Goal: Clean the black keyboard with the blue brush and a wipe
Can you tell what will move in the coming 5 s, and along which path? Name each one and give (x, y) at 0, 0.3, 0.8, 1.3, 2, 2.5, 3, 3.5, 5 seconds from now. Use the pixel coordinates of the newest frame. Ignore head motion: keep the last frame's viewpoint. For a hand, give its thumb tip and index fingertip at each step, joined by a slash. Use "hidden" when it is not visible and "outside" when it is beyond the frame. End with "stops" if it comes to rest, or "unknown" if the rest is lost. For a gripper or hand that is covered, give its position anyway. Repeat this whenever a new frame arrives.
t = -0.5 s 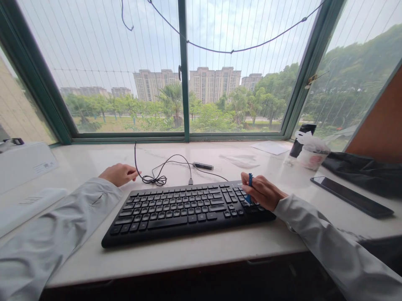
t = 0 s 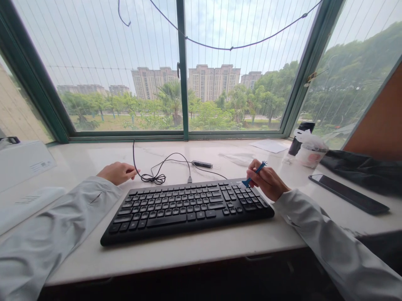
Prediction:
right hand: (247, 171)/(250, 177) (241, 176)/(244, 178) (243, 176)/(246, 177) (250, 172)/(254, 176) (248, 166)/(249, 169) (242, 170)/(243, 171) (242, 174)/(239, 172) (243, 177)/(239, 175) (245, 178)/(241, 178)

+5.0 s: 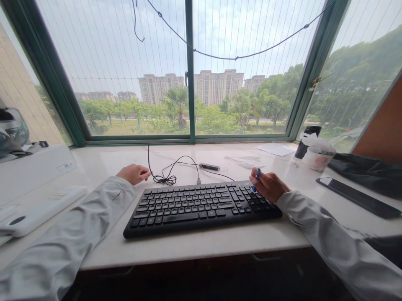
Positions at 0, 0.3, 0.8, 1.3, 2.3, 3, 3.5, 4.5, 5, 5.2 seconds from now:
small blue brush: (257, 179) (256, 178) (260, 177) (269, 191) (270, 188) (279, 190) (286, 180) (267, 181) (280, 195) (285, 202)
right hand: (252, 180)/(248, 180) (252, 180)/(247, 179) (255, 179)/(252, 180) (262, 188)/(266, 196) (259, 187)/(263, 195) (269, 189)/(274, 197) (276, 178)/(281, 185) (260, 180)/(264, 186) (272, 194)/(277, 202) (277, 200)/(282, 209)

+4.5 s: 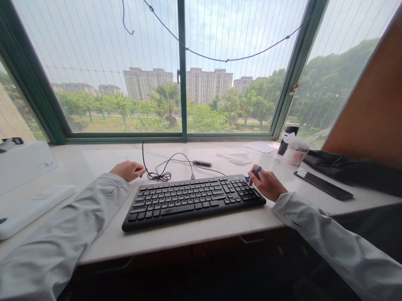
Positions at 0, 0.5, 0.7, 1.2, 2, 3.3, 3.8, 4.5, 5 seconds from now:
small blue brush: (254, 174) (264, 185) (269, 191) (275, 190) (241, 193) (286, 186) (235, 172) (231, 174) (234, 180)
right hand: (249, 174)/(251, 179) (258, 185)/(262, 191) (262, 190)/(266, 197) (267, 189)/(271, 198) (232, 192)/(239, 196) (274, 184)/(281, 189) (231, 173)/(234, 176) (226, 175)/(229, 178) (229, 180)/(232, 184)

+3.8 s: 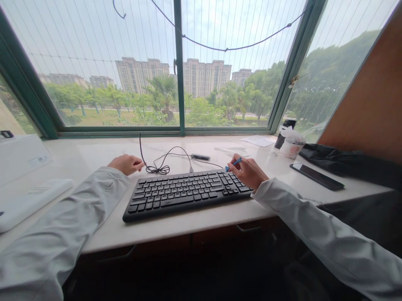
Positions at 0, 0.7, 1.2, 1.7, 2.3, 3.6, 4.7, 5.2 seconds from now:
small blue brush: (234, 165) (229, 167) (232, 172) (239, 181) (246, 192) (240, 193) (231, 178) (242, 177)
right hand: (229, 165)/(232, 168) (225, 168)/(227, 171) (227, 173)/(230, 176) (232, 181)/(237, 185) (240, 192)/(244, 196) (233, 193)/(237, 197) (225, 183)/(228, 184) (234, 182)/(237, 184)

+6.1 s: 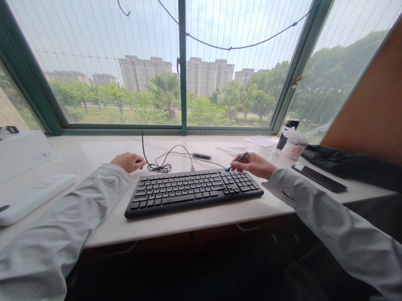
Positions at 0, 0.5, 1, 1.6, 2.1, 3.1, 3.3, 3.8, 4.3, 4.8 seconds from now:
small blue brush: (237, 161) (235, 165) (246, 164) (259, 159) (234, 157) (233, 167) (234, 169) (242, 180) (241, 166) (241, 166)
right hand: (229, 165)/(232, 168) (228, 169)/(231, 171) (240, 167)/(242, 169) (252, 162)/(254, 165) (229, 158)/(231, 161) (227, 168)/(230, 171) (229, 171)/(232, 174) (236, 182)/(241, 185) (234, 169)/(236, 172) (233, 170)/(235, 173)

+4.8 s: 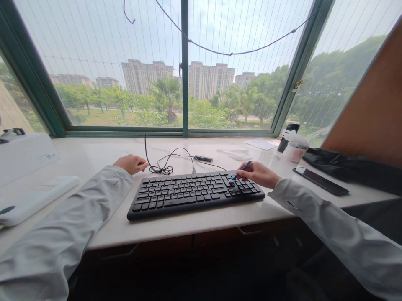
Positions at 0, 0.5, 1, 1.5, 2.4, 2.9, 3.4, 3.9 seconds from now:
small blue brush: (242, 169) (251, 169) (264, 167) (250, 156) (238, 157) (233, 161) (228, 163) (220, 168)
right hand: (234, 173)/(237, 176) (243, 172)/(246, 176) (257, 169)/(259, 173) (243, 157)/(244, 162) (234, 156)/(235, 162) (229, 163)/(229, 165) (226, 161)/(223, 167) (219, 166)/(215, 172)

